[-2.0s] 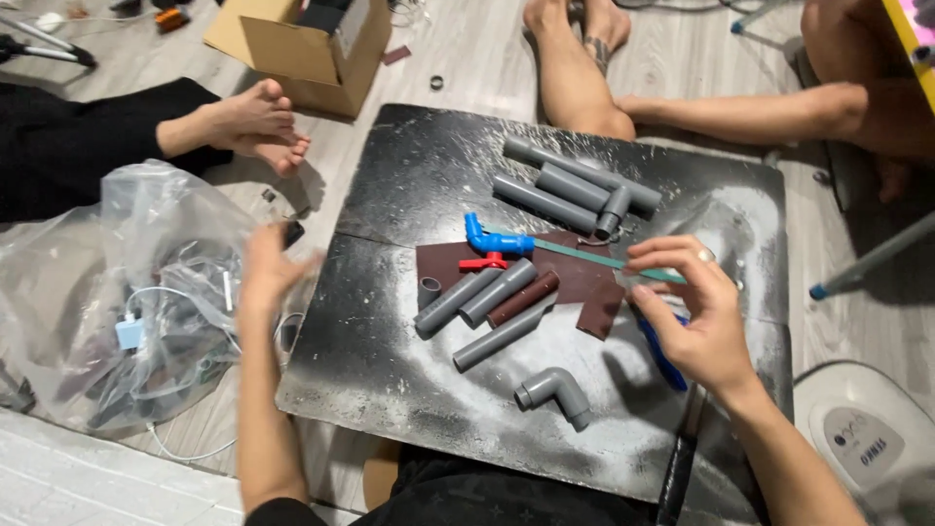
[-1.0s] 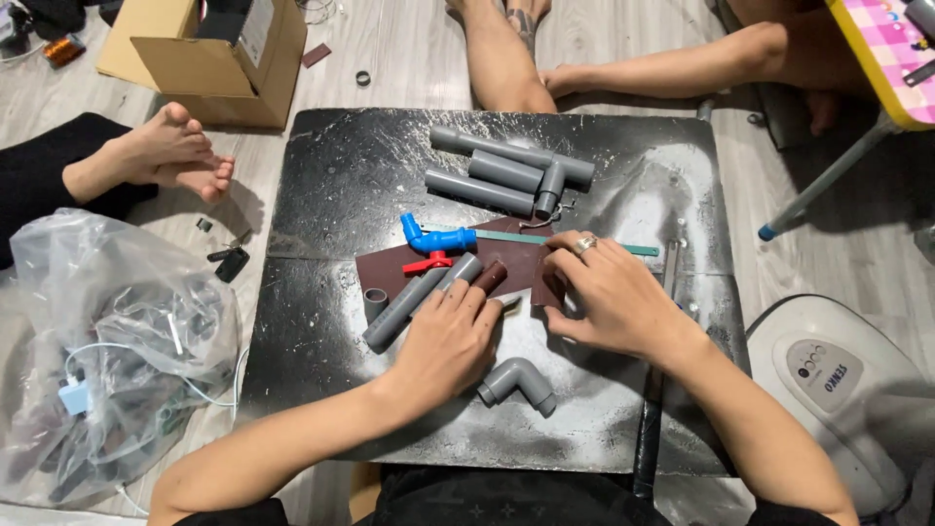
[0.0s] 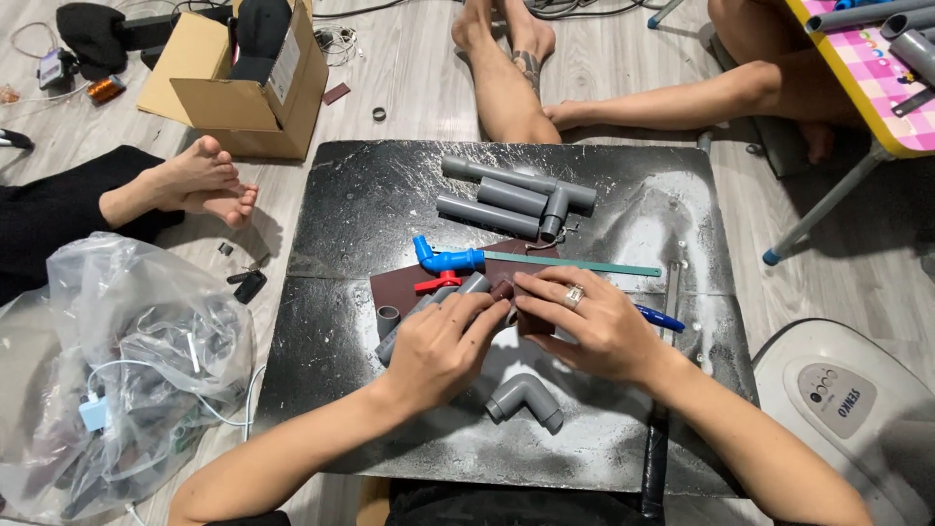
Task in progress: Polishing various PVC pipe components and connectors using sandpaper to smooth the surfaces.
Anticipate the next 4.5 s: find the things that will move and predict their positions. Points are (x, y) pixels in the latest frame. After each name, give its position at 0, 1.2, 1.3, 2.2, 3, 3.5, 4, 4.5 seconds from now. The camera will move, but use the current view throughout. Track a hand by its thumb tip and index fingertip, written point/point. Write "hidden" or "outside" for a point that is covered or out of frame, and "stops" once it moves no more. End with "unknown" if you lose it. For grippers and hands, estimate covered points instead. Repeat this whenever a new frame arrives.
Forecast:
right hand: (526, 323)/(519, 298) (531, 338)/(528, 307) (526, 346)/(523, 318) (531, 343)/(523, 321) (535, 332)/(530, 318) (539, 337)/(529, 323) (533, 329)/(533, 317) (530, 334)/(527, 318)

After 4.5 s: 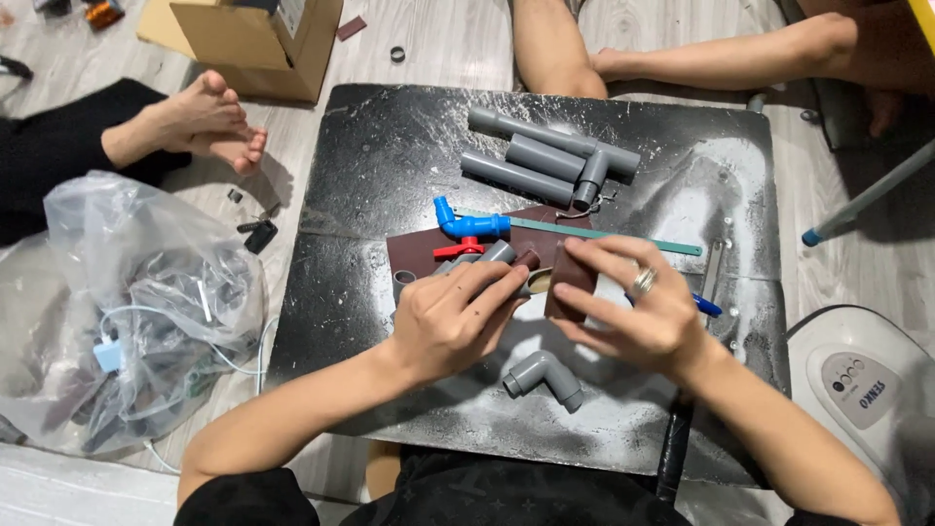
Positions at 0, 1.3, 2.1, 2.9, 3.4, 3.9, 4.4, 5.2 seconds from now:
small folded maroon sandpaper piece: (570, 283) (552, 294) (580, 279) (619, 233) (545, 306) (554, 301) (584, 281) (573, 284)
right hand: (552, 312)/(550, 295) (549, 307)/(549, 293) (565, 308)/(568, 289) (589, 269)/(600, 247) (538, 327)/(526, 282) (544, 333)/(527, 303) (557, 325)/(577, 284) (565, 284)/(564, 271)

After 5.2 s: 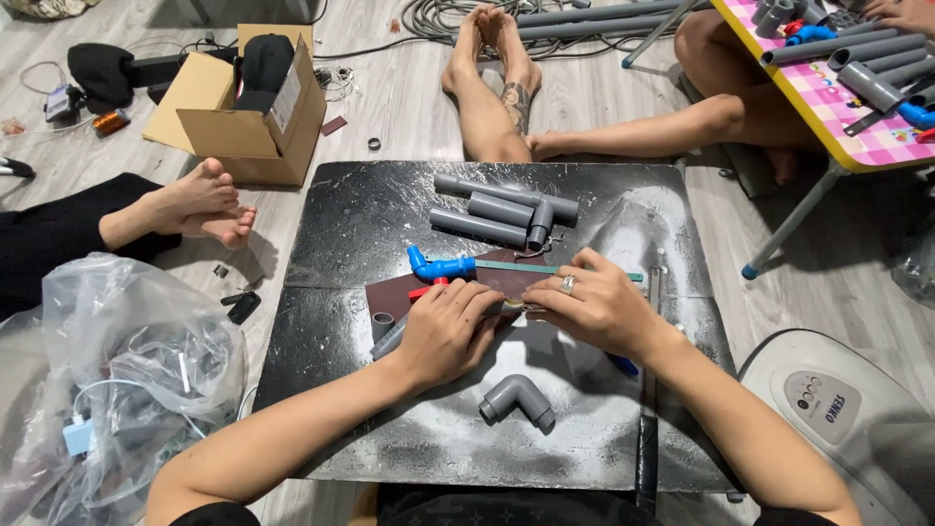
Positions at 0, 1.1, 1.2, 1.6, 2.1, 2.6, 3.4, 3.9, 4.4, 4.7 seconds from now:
small folded maroon sandpaper piece: (538, 307) (531, 307) (528, 311) (522, 308) (517, 331) (525, 309) (515, 332) (524, 322) stops
right hand: (530, 306)/(529, 297) (547, 287)/(523, 301) (540, 289)/(521, 301) (538, 294)/(519, 303) (530, 310)/(512, 317) (535, 301)/(516, 304) (530, 319)/(517, 322) (539, 313)/(522, 312) stops

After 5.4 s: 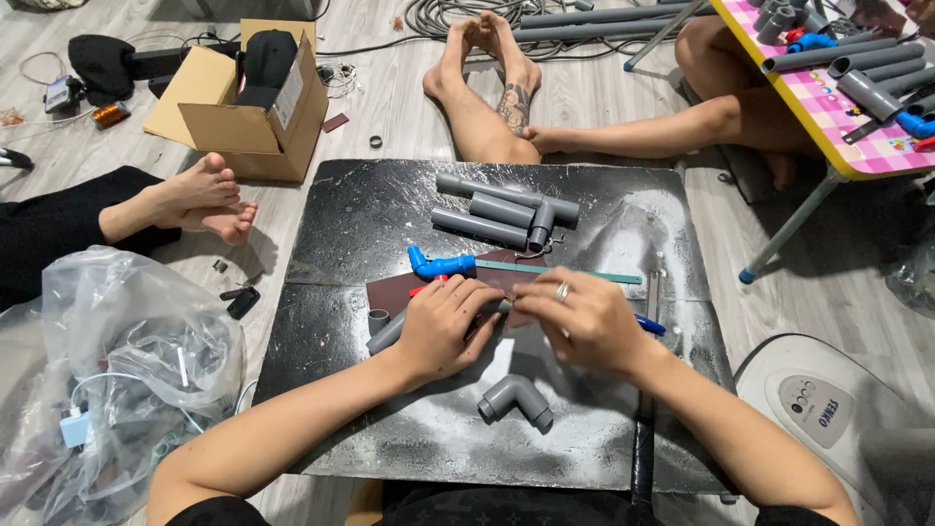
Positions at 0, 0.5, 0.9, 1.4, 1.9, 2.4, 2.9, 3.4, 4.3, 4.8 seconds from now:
small folded maroon sandpaper piece: (523, 314) (517, 313) (514, 328) (519, 325) (515, 324) (523, 306) (520, 336) (527, 316) (524, 323) (516, 335)
left hand: (497, 313)/(502, 294) (497, 313)/(501, 294) (498, 314)/(502, 295) (494, 308)/(501, 291) (497, 312)/(502, 293) (495, 314)/(502, 295) (499, 321)/(504, 304) (495, 326)/(500, 303) (493, 326)/(499, 302) (490, 334)/(496, 309)
right hand: (534, 301)/(522, 306) (531, 300)/(519, 307) (531, 305)/(517, 316) (532, 303)/(517, 314) (528, 305)/(517, 313) (536, 296)/(524, 302) (535, 322)/(521, 328) (547, 317)/(527, 309) (545, 324)/(520, 312) (536, 325)/(518, 322)

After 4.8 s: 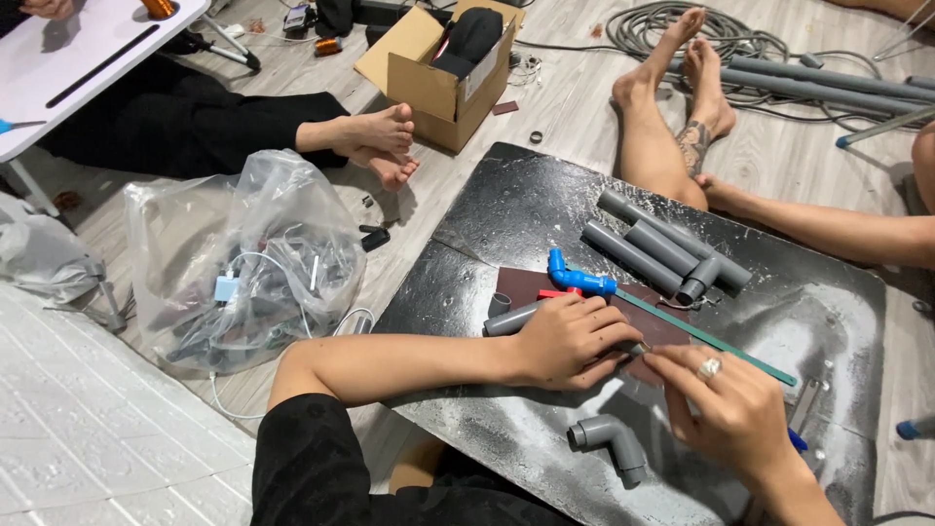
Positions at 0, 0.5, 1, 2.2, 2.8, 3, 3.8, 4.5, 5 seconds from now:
right hand: (672, 367)/(656, 356) (675, 368)/(659, 349) (676, 372)/(653, 350) (670, 368)/(648, 350) (662, 368)/(644, 356) (652, 370)/(639, 366) (666, 364)/(647, 351) (661, 364)/(645, 353) (656, 368)/(639, 356)

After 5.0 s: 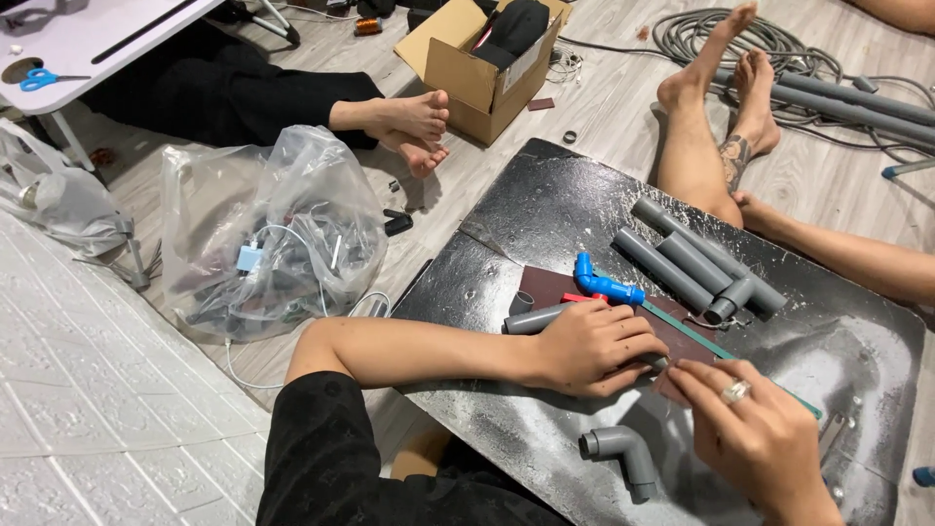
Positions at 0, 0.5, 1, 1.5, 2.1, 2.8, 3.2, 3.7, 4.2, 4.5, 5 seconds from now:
small folded maroon sandpaper piece: (673, 387) (677, 386) (662, 400) (677, 388) (669, 398) (680, 390) (678, 397) (679, 398) (668, 410) (674, 400) (668, 401)
right hand: (693, 383)/(677, 368) (699, 385)/(678, 370) (680, 399)/(662, 388) (701, 393)/(674, 377) (681, 397)/(669, 388) (698, 394)/(672, 381) (696, 400)/(675, 387) (710, 412)/(674, 392) (677, 401)/(664, 397) (684, 395)/(670, 384) (678, 393)/(665, 382)

